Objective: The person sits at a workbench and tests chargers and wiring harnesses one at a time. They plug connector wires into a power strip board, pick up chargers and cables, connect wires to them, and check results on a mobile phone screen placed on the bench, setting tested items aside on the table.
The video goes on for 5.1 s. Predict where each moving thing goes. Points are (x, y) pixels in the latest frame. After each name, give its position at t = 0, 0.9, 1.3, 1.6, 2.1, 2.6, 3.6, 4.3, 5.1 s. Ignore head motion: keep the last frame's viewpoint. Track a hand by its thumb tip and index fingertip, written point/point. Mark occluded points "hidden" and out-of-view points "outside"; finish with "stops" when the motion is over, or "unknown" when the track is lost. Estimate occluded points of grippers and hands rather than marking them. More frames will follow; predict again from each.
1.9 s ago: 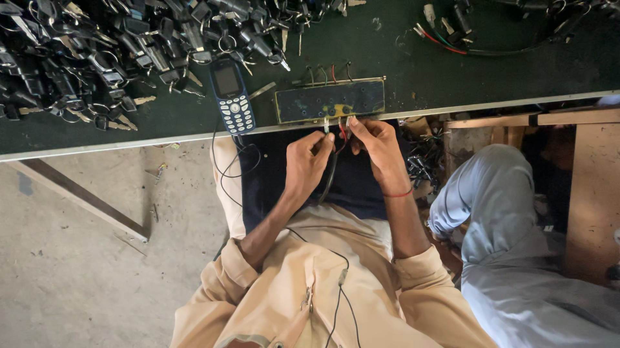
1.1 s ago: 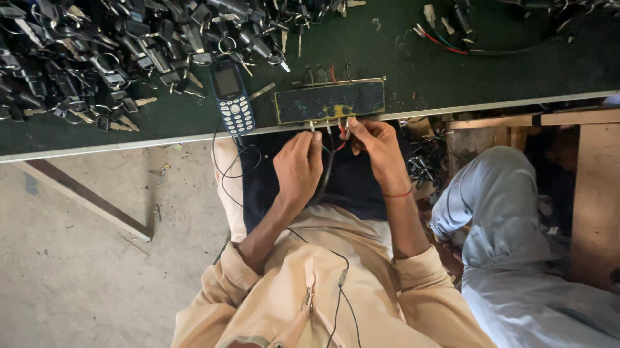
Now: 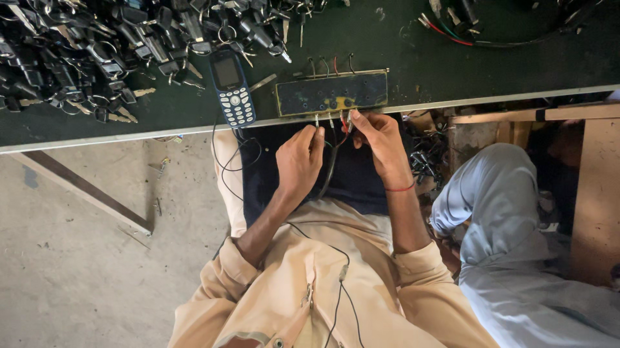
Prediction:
black ignition switch with wire harness: (331, 167) (327, 156) (332, 186) (382, 159) (426, 177) (391, 168) (364, 172) (368, 173) (441, 208)
left hand: (321, 129)/(312, 144) (321, 122)/(322, 138) (322, 152)/(331, 157) (260, 116)/(256, 82) (390, 182)/(400, 158) (374, 185)/(405, 174) (376, 180)/(371, 143) (354, 170)/(369, 156) (344, 172)/(350, 128)
right hand: (354, 113)/(349, 126) (361, 125)/(347, 133) (319, 189)/(311, 172) (387, 191)/(383, 158) (478, 175)/(482, 147) (408, 160)/(392, 142) (390, 174)/(382, 156) (374, 183)/(389, 151) (444, 219)/(432, 212)

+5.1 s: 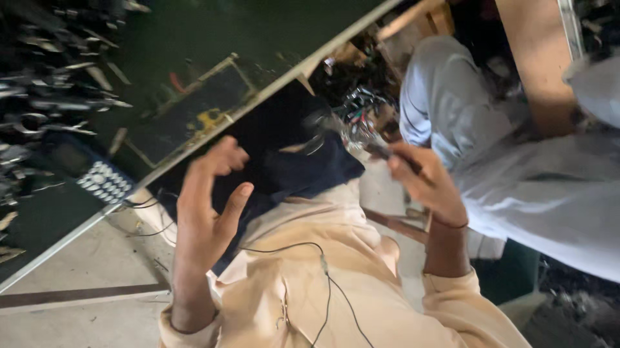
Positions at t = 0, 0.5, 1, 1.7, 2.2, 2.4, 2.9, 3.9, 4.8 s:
black ignition switch with wire harness: (383, 153) (405, 103) hidden hidden hidden hidden hidden hidden hidden
black ignition switch with wire harness: hidden hidden hidden outside (191, 145) (192, 186) (172, 222) (230, 205) (258, 179)
left hand: (257, 184)/(234, 138) (275, 210)/(271, 177) (262, 214)/(257, 184) (273, 200)/(272, 196) (218, 123)/(206, 78) (206, 128)/(231, 99) (227, 160)/(259, 150) (236, 153)/(246, 152) (245, 126)/(251, 128)
right hand: (390, 162)/(378, 160) (383, 113)/(389, 108) (318, 160)/(321, 158) outside (275, 147)/(272, 143) (261, 174)/(253, 165) (239, 115)/(220, 91) (260, 144)/(240, 127) (267, 122)/(265, 131)

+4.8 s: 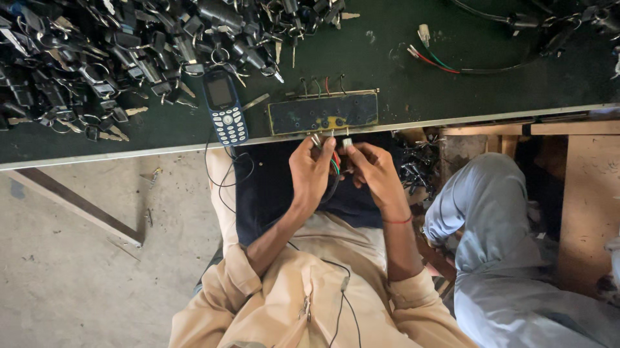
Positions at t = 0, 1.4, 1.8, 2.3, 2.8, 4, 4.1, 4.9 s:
black ignition switch with wire harness: (333, 188) (334, 190) (335, 191) (335, 190) (323, 190) (327, 195) (337, 198) (352, 190)
left hand: (331, 141)/(333, 145) (318, 149)/(324, 157) (322, 152)/(324, 160) (322, 150)/(324, 158) (316, 141)/(319, 155) (312, 132)/(316, 145) (308, 137)/(309, 142) (369, 206)/(364, 182)
right hand: (351, 148)/(342, 154) (338, 140)/(333, 148) (338, 140)/(334, 147) (338, 139)/(333, 145) (334, 142)/(328, 145) (359, 195)/(355, 181) (374, 199)/(371, 188) (391, 196)/(386, 187)

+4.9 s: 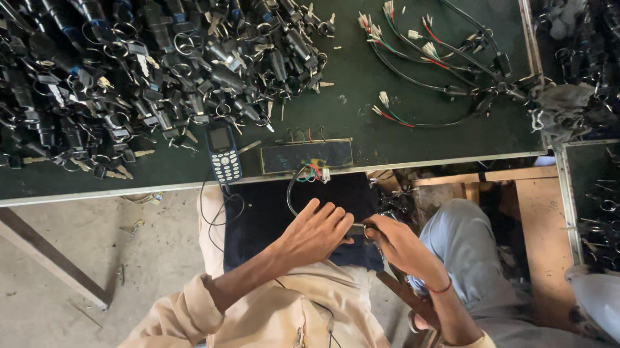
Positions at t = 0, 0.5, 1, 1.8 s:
black ignition switch with wire harness: (334, 227) (325, 206) (322, 207) (317, 201)
black-headed keys on a ring: (373, 230) (430, 202) (370, 190) (361, 196)
left hand: (350, 242)/(345, 218) (346, 229)/(338, 209) (323, 222)/(327, 195) (321, 216)/(319, 192)
right hand: (370, 233)/(365, 224) (433, 217)/(421, 206) (381, 193)/(372, 185) (361, 199)/(366, 194)

